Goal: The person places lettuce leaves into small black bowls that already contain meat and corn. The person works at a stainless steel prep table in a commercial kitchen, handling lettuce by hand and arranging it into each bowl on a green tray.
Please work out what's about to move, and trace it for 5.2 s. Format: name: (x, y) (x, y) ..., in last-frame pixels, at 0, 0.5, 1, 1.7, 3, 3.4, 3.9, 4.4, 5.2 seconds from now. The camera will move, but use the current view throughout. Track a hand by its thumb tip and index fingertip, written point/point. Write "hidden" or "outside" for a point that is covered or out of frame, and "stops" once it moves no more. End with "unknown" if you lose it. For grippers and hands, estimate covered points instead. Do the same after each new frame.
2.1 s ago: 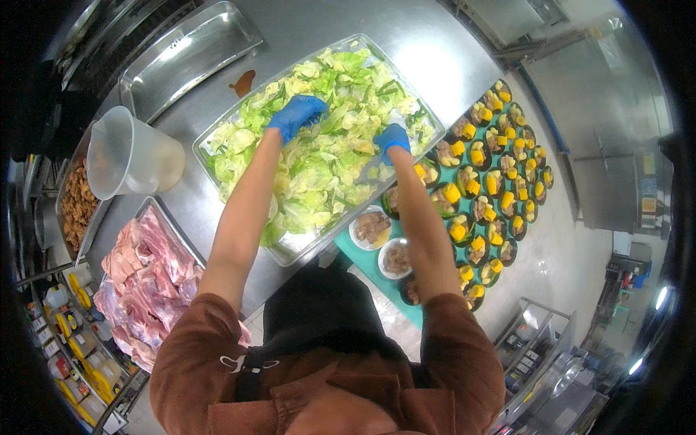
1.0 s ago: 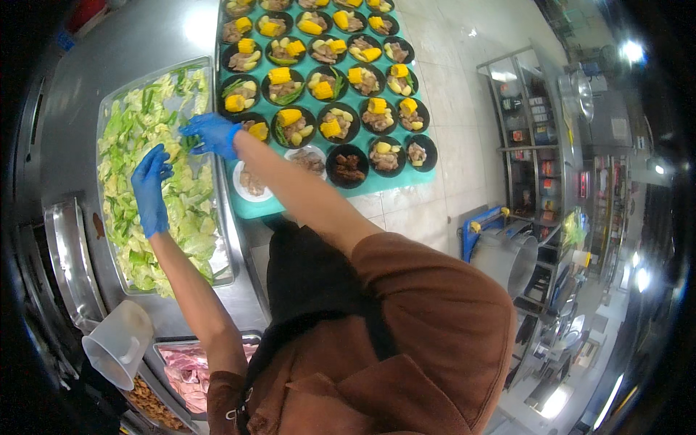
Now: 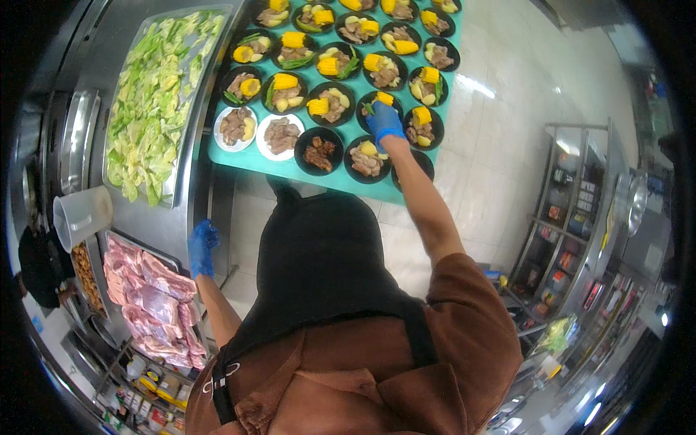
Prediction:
second small bunch of green beans: hidden hidden hidden hidden (127, 103) (134, 92) (172, 81) (438, 133) (426, 130)
left hand: (206, 225)/(210, 221) (200, 240)/(205, 238) (181, 242)/(184, 236) (189, 127)/(189, 120) (119, 114)/(122, 114) (120, 96)/(123, 99) (164, 85)/(169, 81) (196, 156)/(202, 153) (215, 200)/(220, 198)
right hand: (371, 115)/(375, 111) (378, 123)/(385, 112) (371, 112)/(376, 108) (212, 58)/(215, 47) (135, 107)/(141, 102) (144, 78)/(146, 79) (179, 72)/(180, 72) (423, 133)/(429, 130) (424, 134)/(432, 128)

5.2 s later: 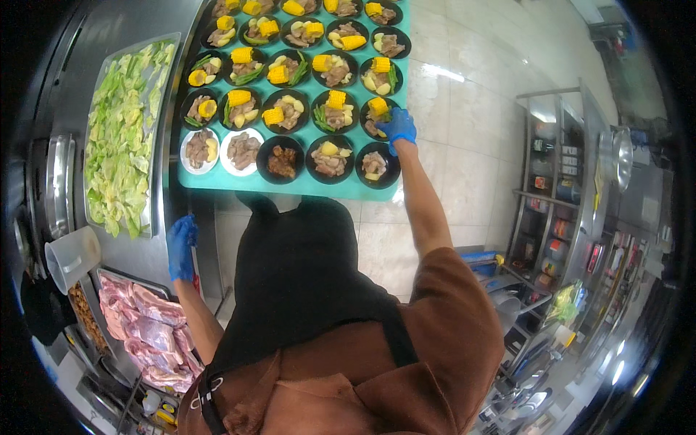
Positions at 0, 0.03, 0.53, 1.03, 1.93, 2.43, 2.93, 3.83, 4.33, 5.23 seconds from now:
left hand: (188, 219)/(193, 217) (188, 220)/(193, 217) (186, 218)/(191, 216) (161, 233)/(165, 227) (128, 224)/(129, 216) (120, 176)/(122, 168) (138, 152)/(140, 144) (209, 286)/(213, 287) (202, 271)/(205, 275) (204, 264)/(207, 264)
right hand: (385, 121)/(393, 113) (385, 123)/(394, 115) (393, 115)/(396, 110) (405, 106)/(408, 107) (156, 159)/(156, 153) (181, 134)/(184, 130) (273, 142)/(275, 137) (258, 119)/(257, 116) (244, 151)/(245, 148) (376, 172)/(378, 165)

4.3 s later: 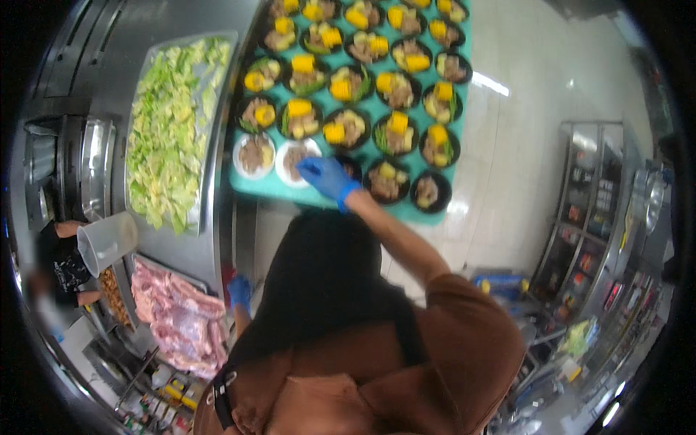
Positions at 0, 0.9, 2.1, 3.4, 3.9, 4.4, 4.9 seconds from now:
left hand: (242, 272)/(245, 276) (245, 266)/(248, 267) (246, 258)/(249, 260) (252, 252)/(254, 255) (251, 257)/(253, 260) (245, 244)/(247, 243) (275, 170)/(268, 159)
right hand: (301, 173)/(301, 169) (425, 199)/(427, 192) (423, 200)/(427, 195) (426, 199)/(429, 194) (426, 200)/(427, 194) (318, 169)/(319, 158) (272, 151)/(276, 147)

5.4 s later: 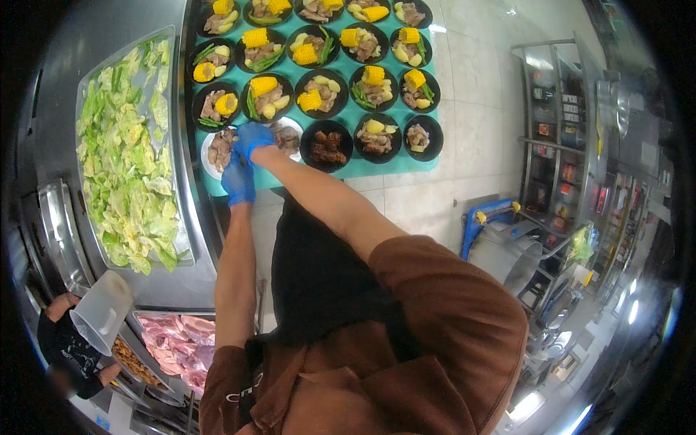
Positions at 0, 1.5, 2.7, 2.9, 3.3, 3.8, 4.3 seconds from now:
pale potato chunk: hidden hidden (415, 93) (408, 99) (401, 88) (406, 90) (406, 90)
pale potato wedge: hidden (232, 167) (269, 167) (281, 159) (283, 149) (353, 119) (349, 126)
left hand: (244, 156)/(239, 151) (239, 169)/(230, 163) (270, 169)/(259, 163) (280, 161)/(268, 157) (280, 153)/(269, 149) (343, 124)/(342, 123) (334, 131)/(338, 132)
right hand: (236, 143)/(242, 137) (230, 145)/(236, 140) (417, 96)/(411, 86) (408, 100)/(414, 95) (401, 95)/(407, 93) (355, 133)/(353, 112) (344, 139)/(338, 119)

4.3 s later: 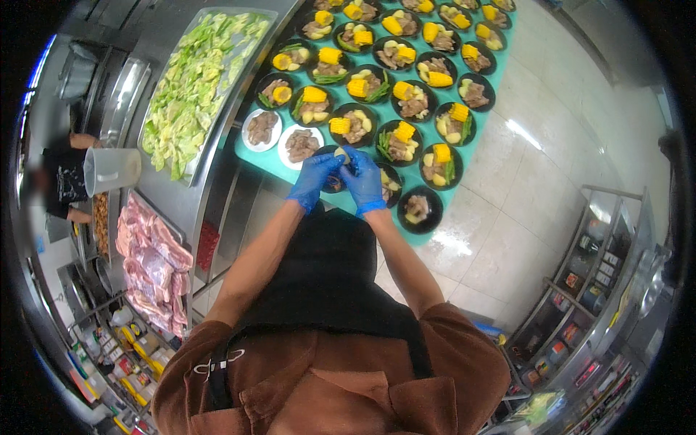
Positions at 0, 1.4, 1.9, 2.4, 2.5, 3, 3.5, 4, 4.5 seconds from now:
pale potato wedge: (341, 154) (439, 154) (446, 213) (375, 194) (371, 192) (435, 213) (426, 217) hidden hidden
left hand: (339, 158)/(344, 161) (288, 142)/(295, 140) (298, 139)/(305, 137) (292, 152)/(299, 149) (289, 155)/(297, 151) (288, 161)/(294, 157) (282, 159)/(287, 155) (271, 167)/(276, 164) (217, 153)/(221, 148)
right hand: (342, 167)/(346, 149) (437, 157)/(448, 148) (439, 214)/(453, 209) (370, 200)/(379, 188) (367, 198)/(375, 185) (431, 217)/(443, 212) (424, 217)/(432, 209) (434, 203)/(439, 197) (293, 118)/(293, 106)

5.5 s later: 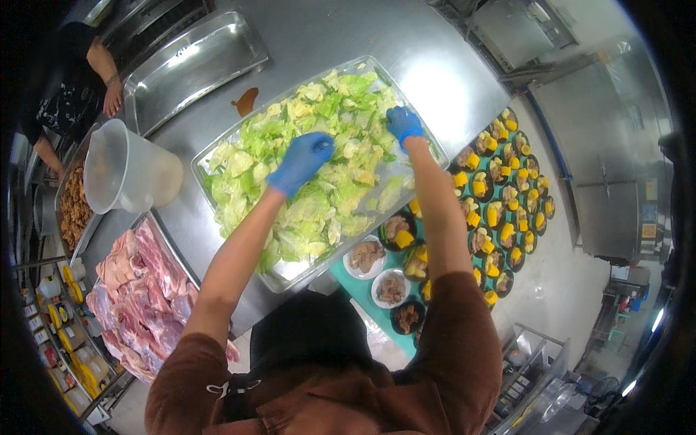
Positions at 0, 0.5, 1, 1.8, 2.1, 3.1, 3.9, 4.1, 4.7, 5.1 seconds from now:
third small bunch of green beans: hidden (395, 120) (389, 133) (393, 131) (460, 159) (450, 179) stops
left hand: (329, 149)/(329, 142) (365, 122)/(357, 117) (371, 131)/(362, 130) (250, 221)/(256, 210) (203, 316)/(206, 307) (260, 409)/(266, 409) (277, 421)/(282, 423) (283, 425)/(287, 426) (279, 430)/(284, 431) (240, 414)/(245, 423)
right hand: (388, 124)/(389, 117) (383, 120)/(388, 119) (372, 122)/(372, 122) (368, 121)/(370, 118) (434, 139)/(432, 135) (446, 164)/(443, 162) (452, 170)/(450, 167) (450, 171)/(449, 168) (452, 160)/(450, 157) (464, 148)/(466, 142)

